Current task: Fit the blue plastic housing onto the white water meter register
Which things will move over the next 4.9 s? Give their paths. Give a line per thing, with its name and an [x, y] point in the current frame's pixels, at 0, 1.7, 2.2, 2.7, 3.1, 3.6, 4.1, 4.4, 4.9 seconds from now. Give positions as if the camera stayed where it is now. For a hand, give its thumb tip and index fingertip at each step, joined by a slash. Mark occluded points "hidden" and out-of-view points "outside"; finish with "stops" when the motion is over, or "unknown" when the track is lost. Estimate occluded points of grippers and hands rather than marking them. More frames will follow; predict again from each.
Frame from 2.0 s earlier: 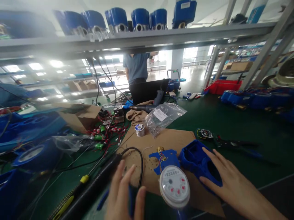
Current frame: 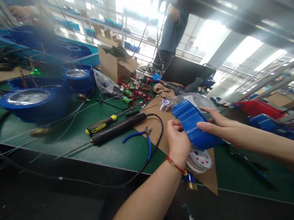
blue plastic meter housing: hidden [195, 146] [200, 146] [219, 135] [218, 135] [216, 134] [210, 127] [212, 126] [209, 127]
thin yellow and red meter wires: [200, 133] [200, 133] [200, 133] [200, 133] [200, 133] [207, 132] hidden hidden hidden
left hand: [191, 126]/[180, 124] [184, 132]/[186, 128] unknown

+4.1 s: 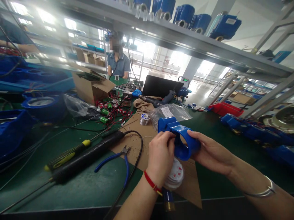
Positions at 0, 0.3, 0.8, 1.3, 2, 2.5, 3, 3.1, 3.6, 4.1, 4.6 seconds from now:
blue plastic meter housing: [179, 137] [179, 136] [176, 138] [171, 136] [174, 134] [176, 132] [173, 135] [173, 135] [172, 134] [168, 135] [166, 138]
thin yellow and red meter wires: hidden hidden hidden hidden [165, 148] [168, 138] hidden hidden hidden hidden hidden
left hand: [173, 140]/[178, 141] [170, 137]/[166, 135] [170, 139]/[163, 136] [170, 131]/[170, 136] [155, 140]/[154, 141] [166, 145]/[167, 146] [168, 136]/[168, 145] [167, 135]/[167, 145] [167, 134]/[166, 144] [162, 132]/[164, 142] [165, 139]/[165, 140]
right hand: [185, 132]/[180, 133] [184, 132]/[178, 133] [179, 134]/[172, 131] [174, 140]/[173, 131] unknown

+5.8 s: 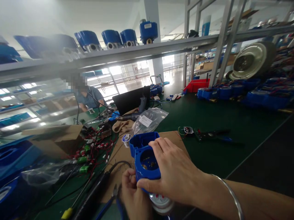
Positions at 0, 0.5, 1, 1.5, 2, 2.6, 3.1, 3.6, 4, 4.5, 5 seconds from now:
blue plastic meter housing: [146, 158] [148, 156] [149, 155] [149, 156] [153, 153] [189, 162] [184, 149] [184, 149] [184, 161] [182, 140] [154, 153]
thin yellow and red meter wires: hidden hidden hidden hidden hidden [150, 165] [151, 164] [152, 162] [149, 161] [154, 160] [146, 155]
left hand: [146, 172]/[136, 173] [142, 171]/[136, 174] [146, 170]/[140, 168] [148, 167]/[144, 161] [148, 164]/[147, 163] [145, 162]/[145, 170] [154, 166]/[155, 172] [151, 163]/[155, 171] [145, 166]/[149, 173] [151, 166]/[154, 171] [146, 160]/[149, 164]
right hand: [137, 181]/[149, 148] [139, 177]/[151, 142] [140, 176]/[152, 143] [139, 181]/[152, 145] [147, 164]/[158, 137] [191, 175]/[190, 154] [151, 168]/[145, 168] [150, 157]/[156, 163] [192, 177]/[183, 148] [197, 148]/[183, 136] [160, 150]/[155, 147]

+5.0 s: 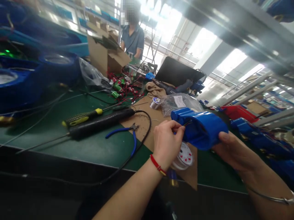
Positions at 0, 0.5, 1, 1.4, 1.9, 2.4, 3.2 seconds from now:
blue plastic meter housing: [200, 128] [196, 127] [192, 127] [191, 127] [190, 127] [184, 129] [189, 139]
left hand: [182, 127]/[183, 131] [181, 127]/[181, 130] [180, 127]/[179, 131] [180, 127]/[179, 131] [179, 128]/[178, 132] [176, 132]/[175, 131] [173, 138]/[162, 137]
right hand: [213, 130]/[198, 125] [207, 126]/[193, 125] [198, 131]/[189, 125] [197, 131]/[191, 125] [195, 133]/[189, 123] [180, 141]/[187, 117] [186, 158]/[190, 123]

